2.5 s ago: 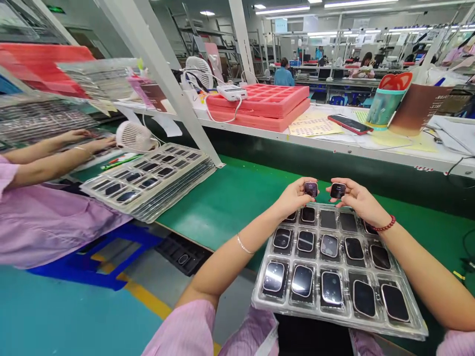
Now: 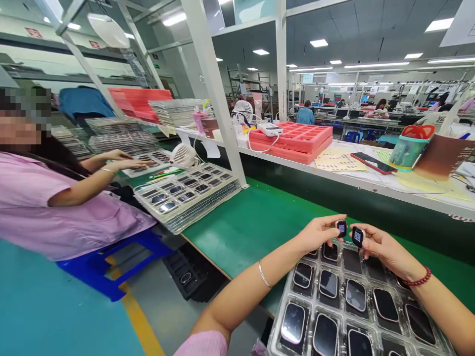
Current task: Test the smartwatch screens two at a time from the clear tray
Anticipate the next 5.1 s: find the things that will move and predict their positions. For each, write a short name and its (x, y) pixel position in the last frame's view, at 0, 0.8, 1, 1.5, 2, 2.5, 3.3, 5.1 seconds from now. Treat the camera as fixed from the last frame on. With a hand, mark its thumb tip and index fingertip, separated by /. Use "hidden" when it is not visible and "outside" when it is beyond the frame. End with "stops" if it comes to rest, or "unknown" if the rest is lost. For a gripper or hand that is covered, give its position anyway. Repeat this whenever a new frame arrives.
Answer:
smartwatch with black screen: (341, 228) (342, 232) (343, 234) (343, 234) (337, 228) (336, 227) (357, 260) (350, 260)
smartwatch with black screen: (358, 236) (355, 241) (355, 241) (354, 241) (357, 235) (359, 236) (382, 266) (374, 268)
smartwatch with black screen: (402, 283) (402, 283) (402, 283) (402, 283) (402, 283) (402, 283) hidden (405, 266)
left hand: (346, 234)/(347, 216) (347, 241)/(345, 223) (347, 242)/(344, 224) (347, 242)/(344, 225) (340, 238)/(343, 221) (338, 238)/(342, 220) (357, 253)/(358, 256) (305, 284)/(308, 279)
right hand: (359, 242)/(349, 228) (356, 247)/(347, 232) (355, 247)/(346, 232) (355, 247)/(346, 232) (357, 239)/(349, 225) (359, 246)/(349, 230) (377, 264)/(369, 262) (401, 267)/(403, 261)

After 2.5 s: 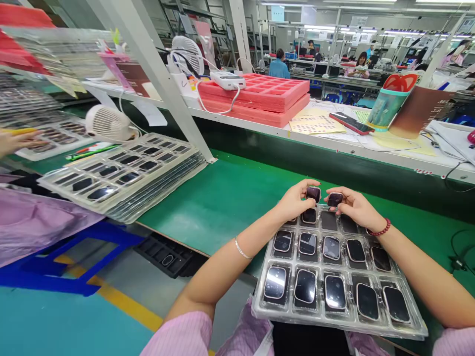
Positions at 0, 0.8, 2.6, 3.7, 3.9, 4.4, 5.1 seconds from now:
smartwatch with black screen: (313, 194) (334, 219) (329, 223) stops
smartwatch with black screen: (335, 200) (354, 223) (349, 226) stops
smartwatch with black screen: (282, 240) (282, 240) (284, 246) (325, 186) (324, 184) stops
smartwatch with black screen: (370, 231) hidden (373, 220) (347, 187) (342, 186) (340, 185) (338, 183)
left hand: (315, 204)/(320, 186) (333, 215)/(334, 217) (282, 251)/(286, 246) (331, 183)/(332, 183) (327, 188)/(332, 179) (323, 183)/(331, 171) (328, 183)/(334, 172)
right hand: (335, 209)/(326, 195) (350, 222)/(344, 221) (370, 221)/(371, 216) (349, 178)/(341, 183) (340, 183)/(339, 182) (342, 184)/(338, 176) (342, 184)/(338, 174)

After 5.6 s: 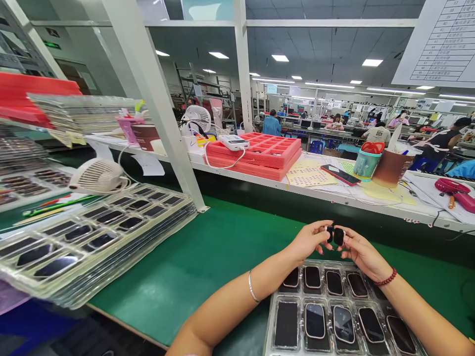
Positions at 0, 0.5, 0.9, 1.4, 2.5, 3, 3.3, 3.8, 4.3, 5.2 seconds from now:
smartwatch with black screen: (338, 236) (334, 234) (334, 233) (336, 240) (345, 236) (350, 243) stops
left hand: (332, 235)/(334, 224) (329, 230)/(326, 221) (329, 228)/(327, 223) (334, 234)/(330, 226) (338, 241)/(334, 226) (330, 232)/(335, 232) (330, 239)/(334, 230) (330, 238)/(335, 233) (330, 238)/(335, 233) (325, 241)/(332, 228)
right hand: (343, 237)/(335, 228) (337, 234)/(330, 227) (337, 233)/(329, 226) (339, 240)/(332, 233) (345, 242)/(339, 227) (348, 238)/(341, 236) (345, 244)/(340, 234) (343, 244)/(339, 237) (343, 241)/(339, 234) (344, 249)/(341, 238)

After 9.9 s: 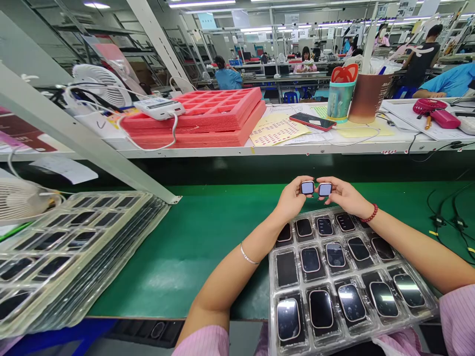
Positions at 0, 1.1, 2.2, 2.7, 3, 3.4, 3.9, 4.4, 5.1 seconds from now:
left hand: (305, 200)/(314, 181) (311, 193)/(312, 180) (313, 190)/(314, 184) (312, 196)/(313, 182) (311, 198)/(313, 180) (310, 197)/(314, 176) stops
right hand: (328, 198)/(317, 182) (326, 197)/(317, 185) (325, 194)/(320, 190) (325, 199)/(320, 187) (326, 199)/(318, 186) (325, 200)/(319, 187) (324, 196)/(321, 191) (327, 196)/(321, 192) (328, 199)/(319, 187)

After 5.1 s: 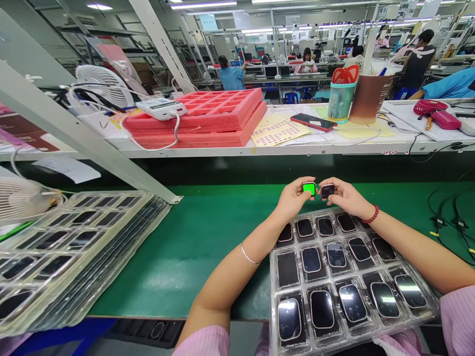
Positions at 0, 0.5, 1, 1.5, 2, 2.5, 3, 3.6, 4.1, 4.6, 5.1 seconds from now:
smartwatch with black screen: (309, 189) (308, 188) (307, 185) (306, 181) (301, 174) (310, 185) (310, 188) stops
smartwatch with black screen: (327, 191) (327, 190) (325, 188) (332, 180) (334, 178) (331, 188) stops
left hand: (313, 194)/(316, 180) (312, 198)/(315, 179) (312, 198)/(310, 175) (305, 178)/(311, 176) (292, 171)/(312, 179) (314, 195)/(313, 178) stops
right hand: (328, 200)/(320, 188) (328, 200)/(319, 186) (324, 202)/(320, 178) (338, 172)/(321, 185) (338, 169)/(323, 184) (324, 198)/(321, 184) (325, 198)/(320, 188) stops

